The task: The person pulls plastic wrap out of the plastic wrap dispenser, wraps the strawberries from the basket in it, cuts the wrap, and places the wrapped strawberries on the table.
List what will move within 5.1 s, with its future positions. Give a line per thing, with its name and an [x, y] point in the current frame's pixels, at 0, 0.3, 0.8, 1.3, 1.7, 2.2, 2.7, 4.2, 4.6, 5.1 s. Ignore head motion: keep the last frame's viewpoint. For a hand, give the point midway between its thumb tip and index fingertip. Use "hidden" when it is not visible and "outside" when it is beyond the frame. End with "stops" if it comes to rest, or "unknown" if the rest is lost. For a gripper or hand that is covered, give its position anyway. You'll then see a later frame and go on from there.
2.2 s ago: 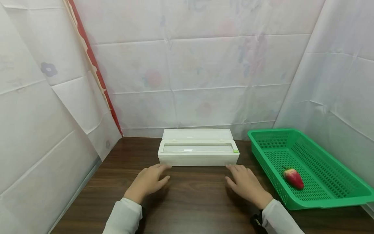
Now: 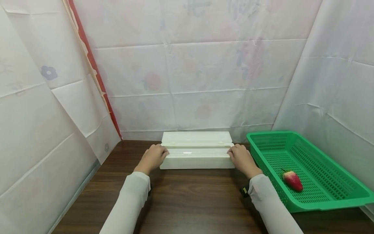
left hand: [163, 154] [163, 154] [162, 153] [162, 151] [162, 150] [161, 148] [163, 147] [162, 145] [162, 143] [161, 141]
right hand: [224, 154] [224, 154] [225, 153] [224, 154] [225, 150] [224, 147] [223, 150] [224, 145] [225, 144] [226, 142]

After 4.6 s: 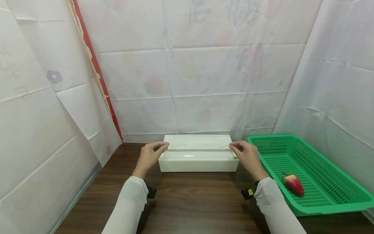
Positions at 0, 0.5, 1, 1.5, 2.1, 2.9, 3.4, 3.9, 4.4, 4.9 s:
clear plastic wrap sheet: [199, 150] [199, 149] [199, 148] [199, 147] [199, 145] [199, 145] stops
left hand: [163, 146] [162, 143] [162, 142] [161, 141] [160, 140] [159, 137] [158, 137] stops
right hand: [225, 147] [226, 145] [227, 143] [228, 142] [229, 140] [231, 138] [232, 136] [234, 136] stops

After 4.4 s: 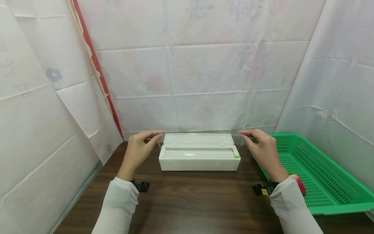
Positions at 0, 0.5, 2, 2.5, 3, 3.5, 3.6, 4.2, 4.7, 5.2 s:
left hand: [157, 135] [156, 135] [153, 132] [153, 131] [152, 131] [152, 131] [152, 131] [150, 137] [150, 140] [150, 142]
right hand: [236, 135] [237, 135] [241, 132] [242, 131] [244, 131] [245, 131] [244, 131] [245, 135] [246, 137] [248, 141]

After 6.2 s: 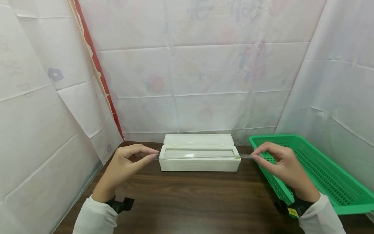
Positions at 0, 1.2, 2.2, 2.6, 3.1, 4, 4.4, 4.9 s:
clear plastic wrap sheet: [202, 156] [202, 174] [200, 185] [200, 189] [200, 193] [200, 198] stops
left hand: [149, 158] [153, 186] [156, 202] [156, 205] [156, 210] [154, 217] [157, 212] [160, 197]
right hand: [250, 159] [245, 186] [235, 205] [234, 209] [234, 215] [234, 223] [233, 218] [232, 211]

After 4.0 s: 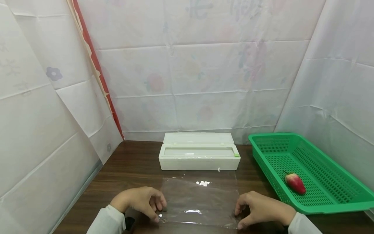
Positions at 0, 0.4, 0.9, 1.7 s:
left hand: [154, 215] [157, 210] [161, 195] [165, 187]
right hand: [234, 222] [233, 216] [232, 210] [249, 181]

